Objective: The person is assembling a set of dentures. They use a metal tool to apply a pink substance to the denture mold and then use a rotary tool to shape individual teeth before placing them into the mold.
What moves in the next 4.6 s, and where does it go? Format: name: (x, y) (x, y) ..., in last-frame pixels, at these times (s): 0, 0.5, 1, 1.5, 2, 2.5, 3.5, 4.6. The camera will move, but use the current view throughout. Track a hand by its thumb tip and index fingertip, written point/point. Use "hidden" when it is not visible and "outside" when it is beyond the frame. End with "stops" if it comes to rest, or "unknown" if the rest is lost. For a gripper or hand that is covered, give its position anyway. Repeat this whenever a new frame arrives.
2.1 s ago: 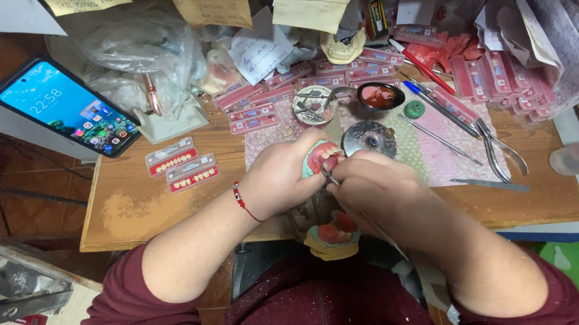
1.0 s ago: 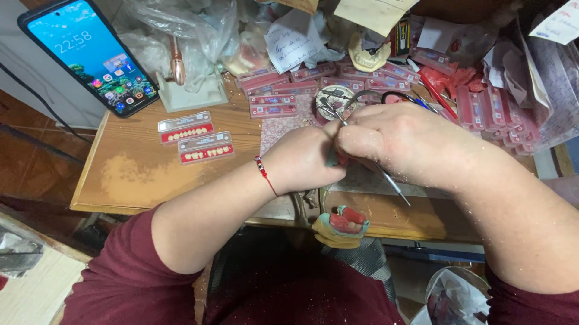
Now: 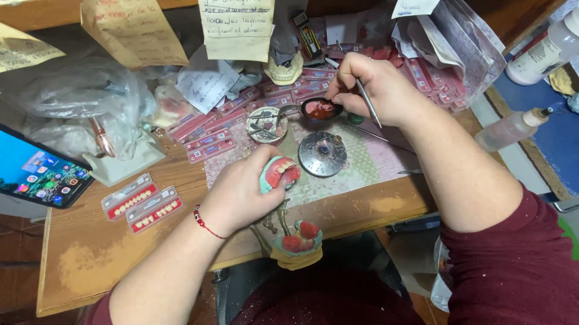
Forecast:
metal wax carving tool: (364, 94) (369, 93) (377, 150) (370, 160) (370, 160) (373, 162) (372, 161) (353, 165)
left hand: (286, 187)/(280, 157) (284, 187)/(279, 155) (288, 199)/(289, 157) (290, 190)/(288, 157) (295, 190)/(290, 157) stops
right hand: (338, 100)/(357, 84) (337, 85)/(357, 84) (366, 144)/(359, 140) (372, 154)/(363, 149) (373, 154)/(364, 150) (372, 154)/(363, 151) (373, 155)/(363, 152) (368, 164)/(351, 158)

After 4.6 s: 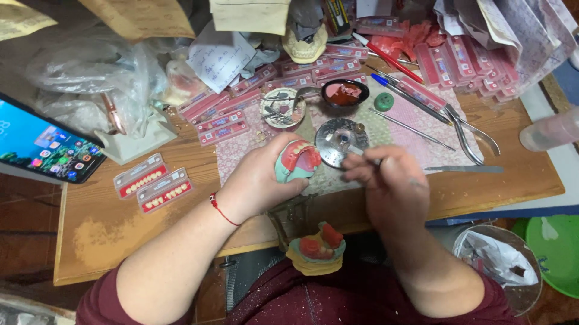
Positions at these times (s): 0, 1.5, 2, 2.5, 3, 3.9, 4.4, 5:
denture molds on hinged metal articulator: (298, 162) (294, 162) (294, 161) (292, 162) (287, 149) (271, 152) (259, 158) (261, 154)
metal wax carving tool: (373, 160) (349, 177) (350, 174) (342, 183) (427, 118) (416, 139) (386, 156) (395, 152)
left hand: (305, 183)/(302, 144) (303, 183)/(302, 145) (301, 184)/(301, 145) (300, 184)/(299, 146) (302, 172)/(294, 129) (286, 167)/(282, 128) (276, 170)/(271, 133) (279, 167)/(270, 124)
right hand: (391, 160)/(371, 152) (359, 169)/(337, 170) (359, 165)/(338, 166) (345, 182)/(328, 175) (421, 108)/(405, 104) (419, 169)/(412, 143) (394, 162)/(391, 154) (415, 155)/(423, 159)

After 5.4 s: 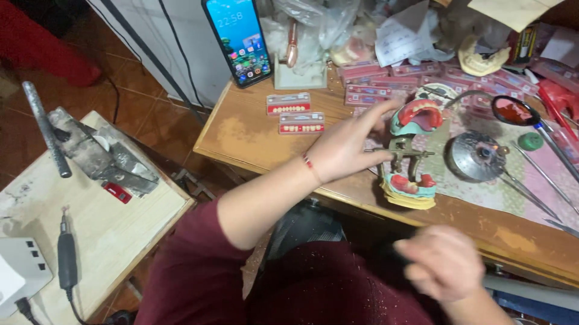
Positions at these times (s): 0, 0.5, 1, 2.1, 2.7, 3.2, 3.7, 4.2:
denture molds on hinged metal articulator: (417, 119) (407, 113) (407, 113) (407, 113) (407, 113) (407, 113) (407, 113) hidden
red card of small denture teeth: (289, 104) (288, 101) (255, 123) (273, 132) (268, 131) (258, 126) stops
red card of large denture teeth: (301, 124) (301, 124) (317, 110) (309, 109) stops
gray rotary tool handpiece: (67, 255) (67, 255) (67, 255) (67, 255) (67, 255) (67, 255) (67, 255) (61, 230)
left hand: (390, 163)/(398, 103) (260, 105)/(269, 94) (235, 143)/(240, 122) (266, 137)/(272, 133) (267, 141)/(265, 135) (262, 163)/(256, 157) (198, 254)/(193, 252) (100, 239)/(103, 237)
right hand: (401, 267)/(403, 241) (284, 189)/(284, 166) (273, 167)/(293, 116) (273, 183)/(281, 130) (269, 182)/(280, 130) (270, 178)/(274, 157) (225, 231)/(224, 236) (233, 236)/(219, 225)

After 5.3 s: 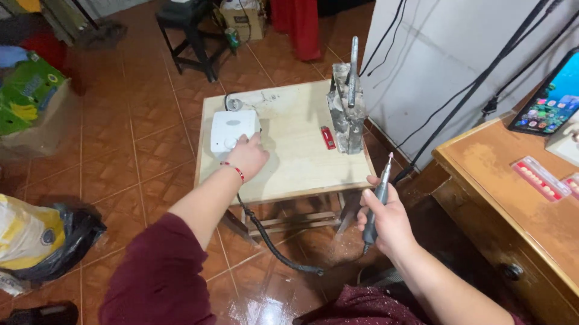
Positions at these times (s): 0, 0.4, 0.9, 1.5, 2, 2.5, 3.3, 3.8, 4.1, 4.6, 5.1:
gray rotary tool handpiece: (377, 203) (372, 215) (368, 227) (369, 227) (375, 227) (364, 233) (360, 231) stops
left hand: (257, 161)/(256, 160) (261, 161)/(267, 155) (337, 222)/(338, 213) (343, 227)/(345, 216) (346, 231)/(343, 221) (347, 233)/(343, 223) (344, 235)/(342, 225) (343, 234)/(342, 225) stops
right hand: (366, 192)/(368, 179) (366, 196)/(362, 206) (347, 218)/(341, 223) (350, 221)/(351, 219) (353, 226)/(351, 226) (341, 245)/(353, 236) (339, 244)/(356, 236) (339, 244)/(360, 234) (338, 243)/(359, 233) (339, 242)/(359, 232) (339, 240)/(354, 236)

